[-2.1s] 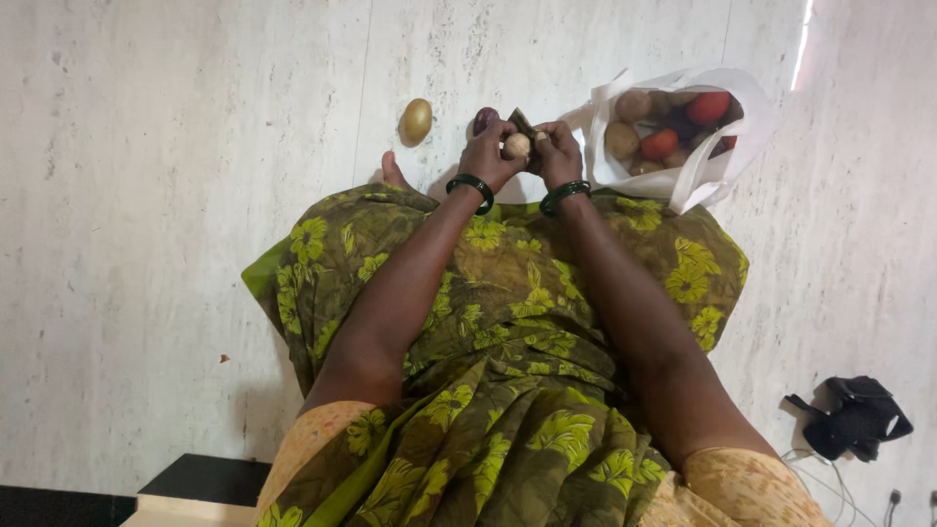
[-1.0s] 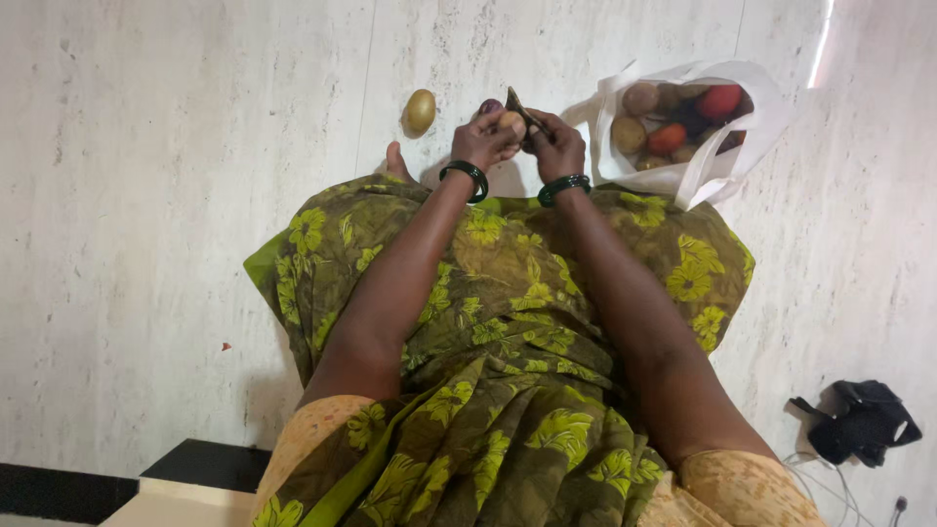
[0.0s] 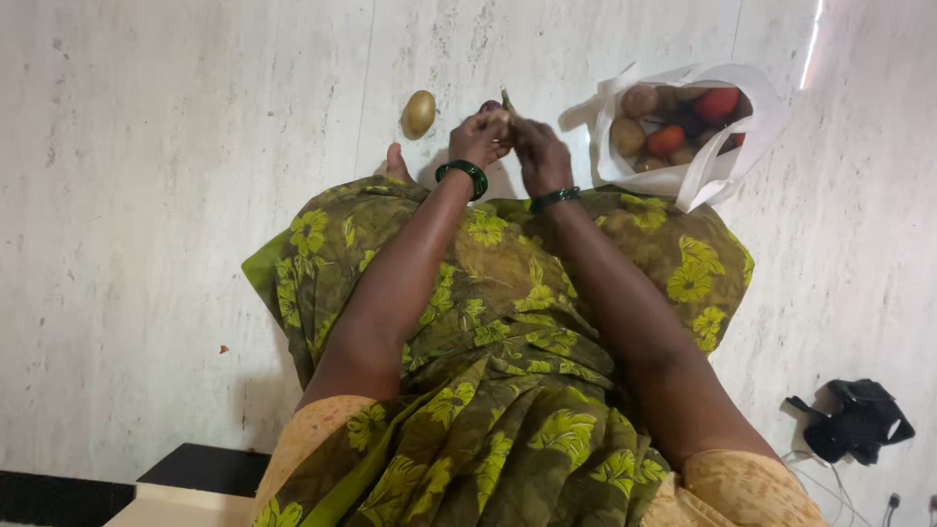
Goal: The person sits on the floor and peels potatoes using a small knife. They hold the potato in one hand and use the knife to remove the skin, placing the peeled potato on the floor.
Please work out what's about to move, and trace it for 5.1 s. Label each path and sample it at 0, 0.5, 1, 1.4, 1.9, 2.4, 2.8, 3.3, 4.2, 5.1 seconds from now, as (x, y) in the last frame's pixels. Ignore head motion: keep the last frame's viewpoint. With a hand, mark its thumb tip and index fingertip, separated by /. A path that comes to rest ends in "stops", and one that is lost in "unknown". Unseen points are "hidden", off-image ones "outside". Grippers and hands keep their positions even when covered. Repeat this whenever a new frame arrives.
small pale round potato: (501, 123) (498, 121) (504, 131) (515, 132) (514, 130) (506, 127) hidden hidden (512, 128) (542, 75)
flat green checked scraper: (508, 108) (507, 112) (508, 109) (515, 110) (516, 108) (512, 106) (505, 111) (506, 109) (510, 103) (516, 145)
left hand: (503, 116)/(498, 114) (497, 115)/(496, 113) (503, 114)/(502, 110) (510, 120)/(503, 115) (509, 120)/(503, 111) (503, 114)/(495, 111) (493, 107)/(489, 110) (498, 107)/(493, 104) (512, 114)/(503, 118) (545, 90)/(539, 61)
right hand: (522, 139)/(513, 114) (522, 141)/(514, 117) (527, 139)/(517, 111) (533, 131)/(526, 109) (533, 132)/(528, 107) (526, 137)/(520, 111) (522, 148)/(512, 117) (522, 142)/(512, 113) (529, 134)/(524, 106) (508, 175)/(505, 166)

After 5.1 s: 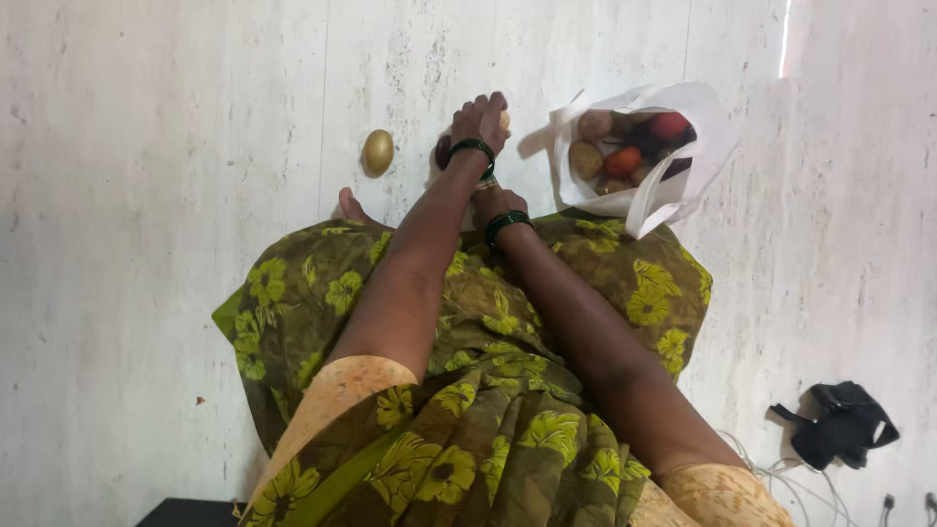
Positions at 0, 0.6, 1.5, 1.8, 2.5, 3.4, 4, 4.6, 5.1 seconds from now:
small pale round potato: (502, 120) (469, 133) stops
large yellow-brown potato: (586, 158) (586, 158) hidden hidden (455, 195) (449, 188) (454, 192) (462, 186) (464, 185)
flat green checked scraper: (486, 183) (474, 190) hidden hidden (496, 211) (444, 184) (453, 179) (465, 174) (473, 172)
left hand: (508, 132)/(501, 107) (443, 130)/(429, 106) (462, 181)/(452, 163) (479, 233)/(475, 206) (449, 171)/(462, 176) (434, 163)/(461, 172) (441, 166)/(466, 177) (454, 165)/(469, 175) (452, 165)/(469, 179)
right hand: (481, 212)/(478, 203) (484, 215)/(485, 209) (562, 155)/(573, 157) (562, 151)/(582, 159) (483, 180)/(488, 187) (453, 208)/(441, 198) (462, 197)/(454, 181) (478, 188)/(468, 179) (482, 182)/(474, 169)

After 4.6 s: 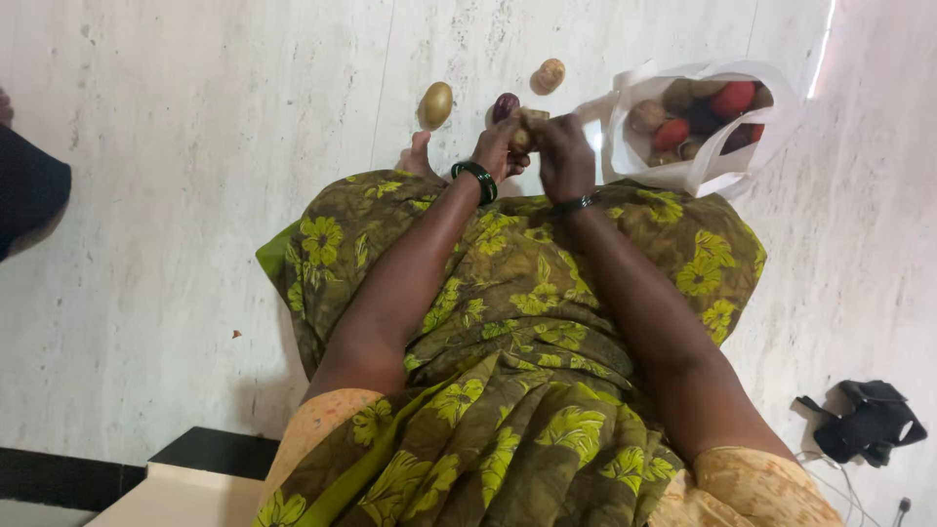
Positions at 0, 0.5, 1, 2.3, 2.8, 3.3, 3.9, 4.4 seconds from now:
flat green checked scraper: (533, 122) (541, 120) (546, 117) (537, 123) (527, 128) (514, 126) (523, 122) (541, 123)
right hand: (544, 139)/(536, 128) (549, 133)/(542, 118) (550, 129)/(546, 119) (544, 134)/(542, 118) (534, 147)/(533, 139) (522, 153)/(516, 142) (533, 153)/(521, 133) (545, 129)/(544, 118)

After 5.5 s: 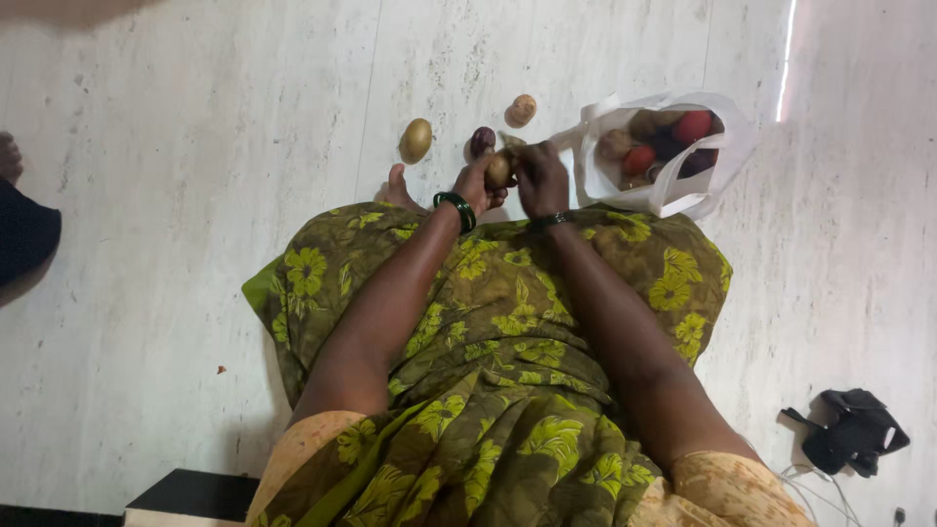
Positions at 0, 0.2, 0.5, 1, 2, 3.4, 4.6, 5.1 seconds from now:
left hand: (491, 147)/(504, 166) (498, 147)/(512, 170) (485, 144)/(503, 157) (482, 142)/(504, 162) (497, 142)/(506, 152) (475, 133)/(486, 129) (476, 132)/(489, 133) (474, 131)/(493, 136)
right hand: (519, 165)/(514, 151) (528, 158)/(525, 146) (505, 181)/(499, 162) (508, 177)/(501, 157) (526, 153)/(517, 138) (504, 176)/(488, 158) stops

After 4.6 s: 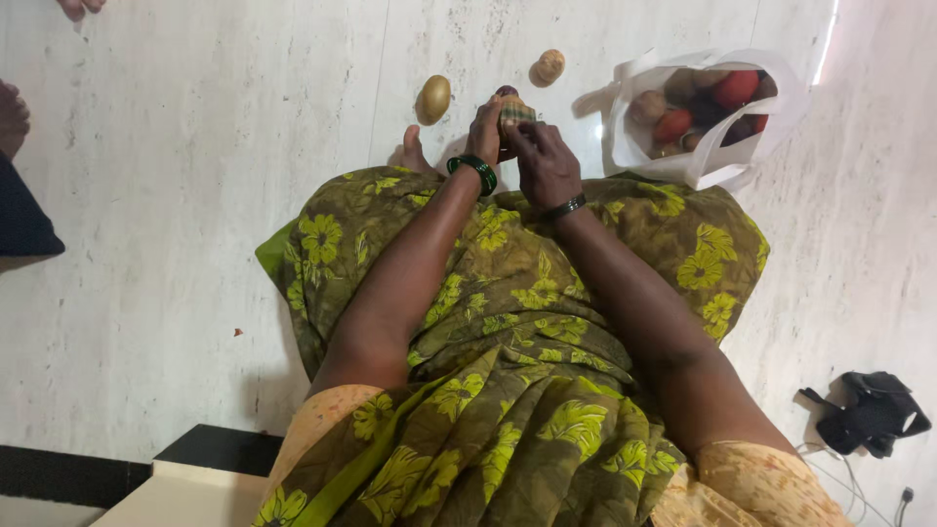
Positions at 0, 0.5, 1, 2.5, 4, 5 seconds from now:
flat green checked scraper: (517, 114) (517, 109) (524, 103) (532, 103) (517, 106) (535, 105)
left hand: (494, 96)/(507, 97) (491, 95)/(511, 100) (499, 97)/(511, 100) (507, 101)/(518, 104) (506, 103)/(511, 95) (521, 112)/(521, 97)
right hand: (525, 148)/(509, 127) (525, 144)/(508, 121) (534, 135)/(523, 110) (542, 131)/(532, 103) (527, 141)/(514, 115) (541, 132)/(534, 101)

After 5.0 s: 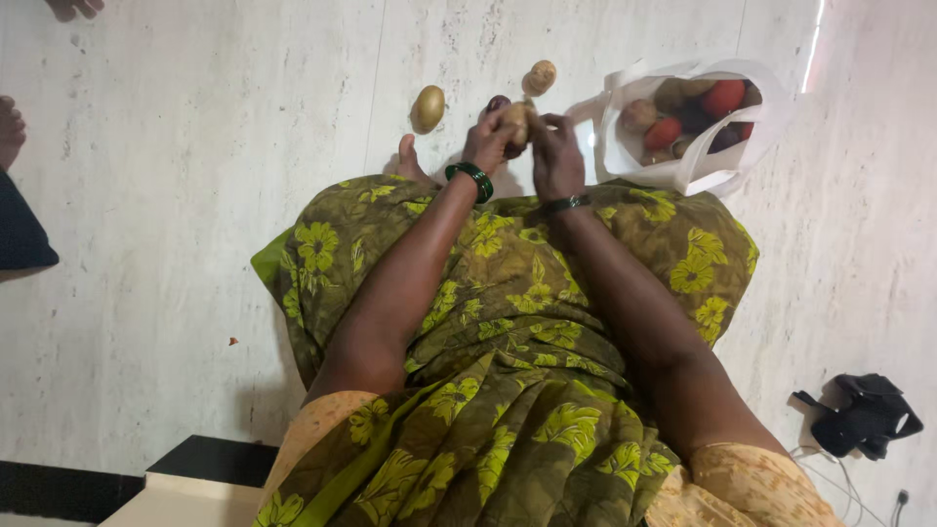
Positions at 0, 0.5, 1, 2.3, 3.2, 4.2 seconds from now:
large yellow-brown potato: (514, 124) (521, 124) (519, 127) (505, 123) (495, 113) (502, 112)
flat green checked scraper: (530, 114) (540, 113) (537, 112) (519, 111) (499, 113) (505, 108)
left hand: (516, 121)/(516, 106) (515, 120)/(512, 110) (512, 126)/(510, 110) (506, 115)/(503, 104) (479, 101)/(501, 114) (490, 98)/(499, 107)
right hand: (536, 141)/(528, 110) (543, 129)/(539, 103) (538, 132)/(534, 108) (528, 140)/(521, 111) (512, 158)/(500, 124) (519, 146)/(511, 112)

